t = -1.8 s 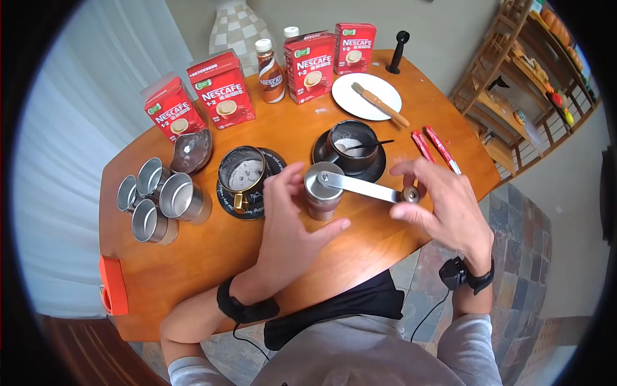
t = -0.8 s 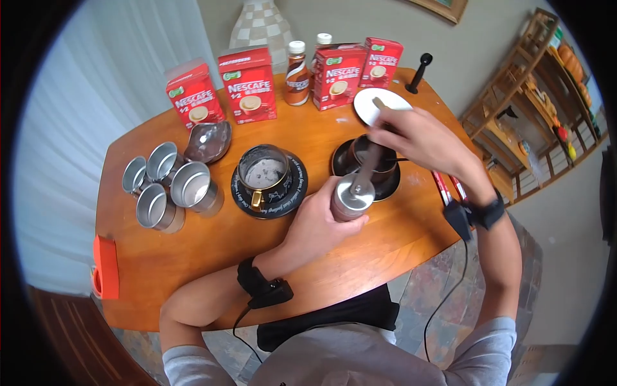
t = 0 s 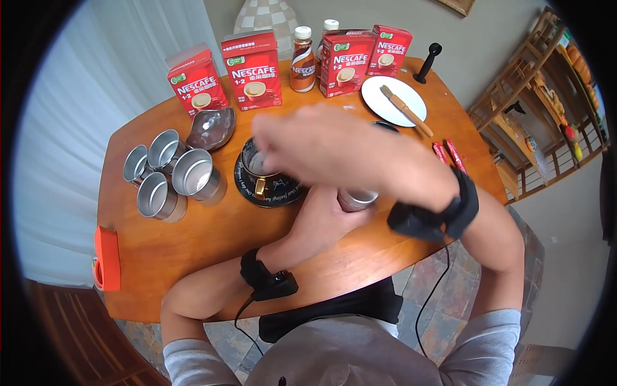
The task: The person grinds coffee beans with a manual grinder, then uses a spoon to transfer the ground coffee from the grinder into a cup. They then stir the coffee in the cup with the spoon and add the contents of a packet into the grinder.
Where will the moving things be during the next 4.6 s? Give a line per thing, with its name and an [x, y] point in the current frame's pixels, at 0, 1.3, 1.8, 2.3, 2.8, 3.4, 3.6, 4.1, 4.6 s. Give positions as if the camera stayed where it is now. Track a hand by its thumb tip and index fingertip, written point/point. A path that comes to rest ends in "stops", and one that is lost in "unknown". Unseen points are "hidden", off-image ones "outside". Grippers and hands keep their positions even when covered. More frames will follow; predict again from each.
silver manual coffee grinder with crank: [356, 199] [357, 188] stops
right hand: [278, 164]/[287, 142] [409, 269]/[409, 249] [345, 110]/[355, 103] [305, 271]/[309, 242] [418, 166]/[426, 157] [289, 133]/[296, 118] [394, 130]/[400, 119] [265, 232]/[274, 192] [416, 258]/[422, 238]

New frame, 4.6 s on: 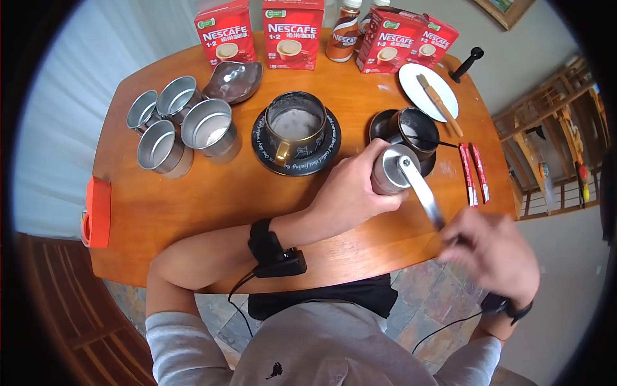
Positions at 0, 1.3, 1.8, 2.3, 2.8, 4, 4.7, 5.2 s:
silver manual coffee grinder with crank: [393, 171] [392, 173] [396, 170] [393, 171] [407, 159] [395, 175] [398, 172] [391, 172]
right hand: [440, 258]/[451, 240] [379, 85]/[389, 75] [366, 279]/[377, 262] [450, 135]/[452, 119] [313, 210]/[315, 184] [333, 101]/[349, 87] [382, 288]/[389, 265] [366, 89]/[372, 73]

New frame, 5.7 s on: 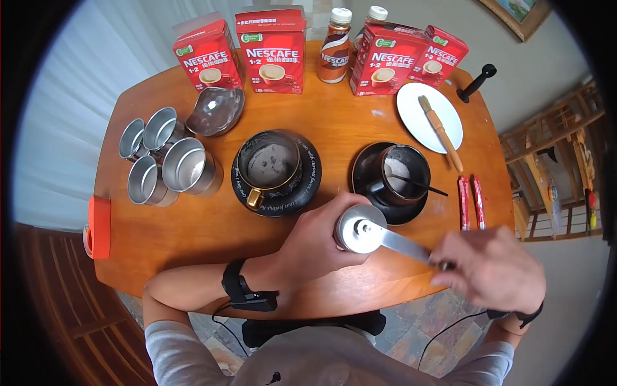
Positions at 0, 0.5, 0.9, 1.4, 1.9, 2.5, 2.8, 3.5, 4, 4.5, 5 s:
right hand: [437, 278]/[443, 263] [269, 190]/[281, 163] [433, 267]/[447, 249] [254, 222]/[260, 193] [408, 310]/[422, 293] [378, 140]/[388, 119] [406, 317]/[419, 301] [428, 192]/[441, 180] [256, 272]/[259, 246] [420, 293]/[438, 277] [284, 156]/[298, 133]

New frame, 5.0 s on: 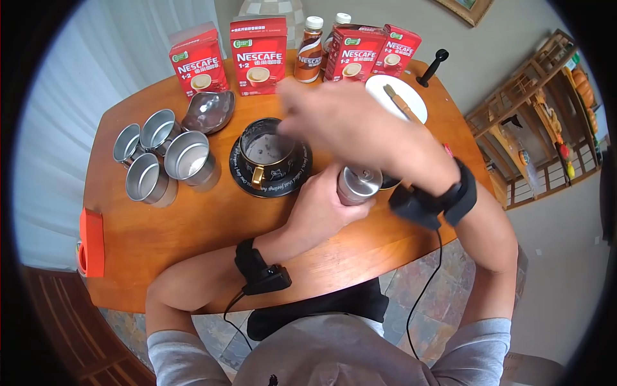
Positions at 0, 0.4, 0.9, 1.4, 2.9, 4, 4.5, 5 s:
right hand: [288, 125]/[298, 106] [415, 255]/[424, 233] [279, 132]/[290, 115] [408, 267]/[413, 249] [310, 114]/[319, 100] [405, 138]/[414, 131] [286, 242]/[297, 219] [426, 197]/[437, 184]

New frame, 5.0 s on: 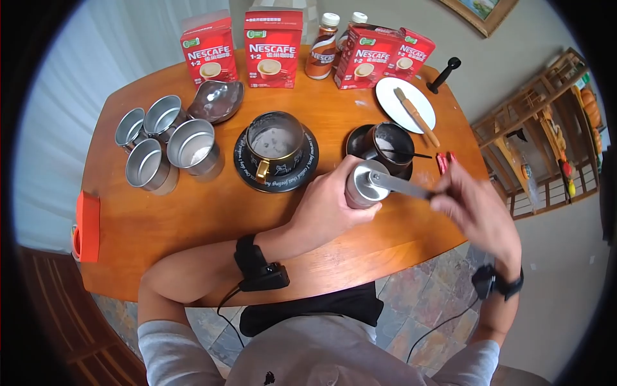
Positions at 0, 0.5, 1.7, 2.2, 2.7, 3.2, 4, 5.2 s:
silver manual coffee grinder with crank: [366, 185] hidden [364, 185] [370, 179] [365, 185] [365, 184] [367, 182] [381, 171]
left hand: [378, 207]/[368, 175] [373, 211]/[371, 179] [377, 206]/[367, 175] [373, 196]/[352, 166] [378, 206]/[367, 175] [378, 212]/[368, 178] [379, 210]/[368, 181] [373, 213]/[370, 183]
right hand: [433, 205]/[444, 192] [278, 171]/[289, 146] [427, 159]/[435, 149] [290, 240]/[295, 216] [428, 170]/[438, 162] [277, 227]/[287, 169] [307, 256]/[318, 237] [271, 207]/[290, 177]

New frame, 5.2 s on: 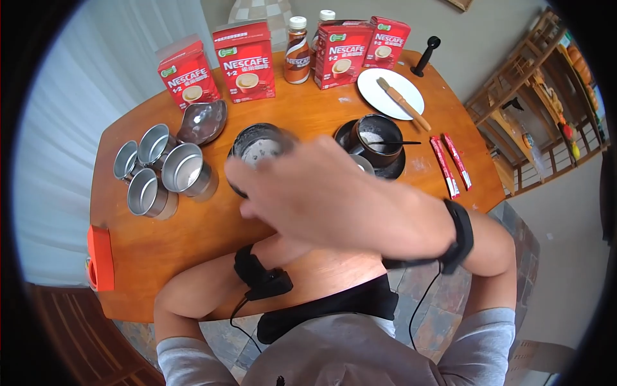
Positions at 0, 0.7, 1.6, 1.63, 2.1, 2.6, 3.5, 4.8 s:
silver manual coffee grinder with crank: [363, 166] [350, 181] [349, 181] [350, 181] [349, 185] [350, 180] [350, 179] hidden
left hand: [367, 209]/[359, 179] [370, 200]/[353, 172] [368, 200]/[353, 173] [369, 200]/[352, 173] [370, 199]/[351, 159] [368, 200]/[352, 171] [369, 200]/[352, 170] [366, 205]/[357, 170]
right hand: [257, 218]/[269, 187] [367, 283]/[374, 269] [393, 272]/[402, 256] [381, 277]/[388, 260] [266, 129]/[281, 109] [411, 252]/[419, 233] [410, 259]/[414, 237] [254, 200]/[260, 173]

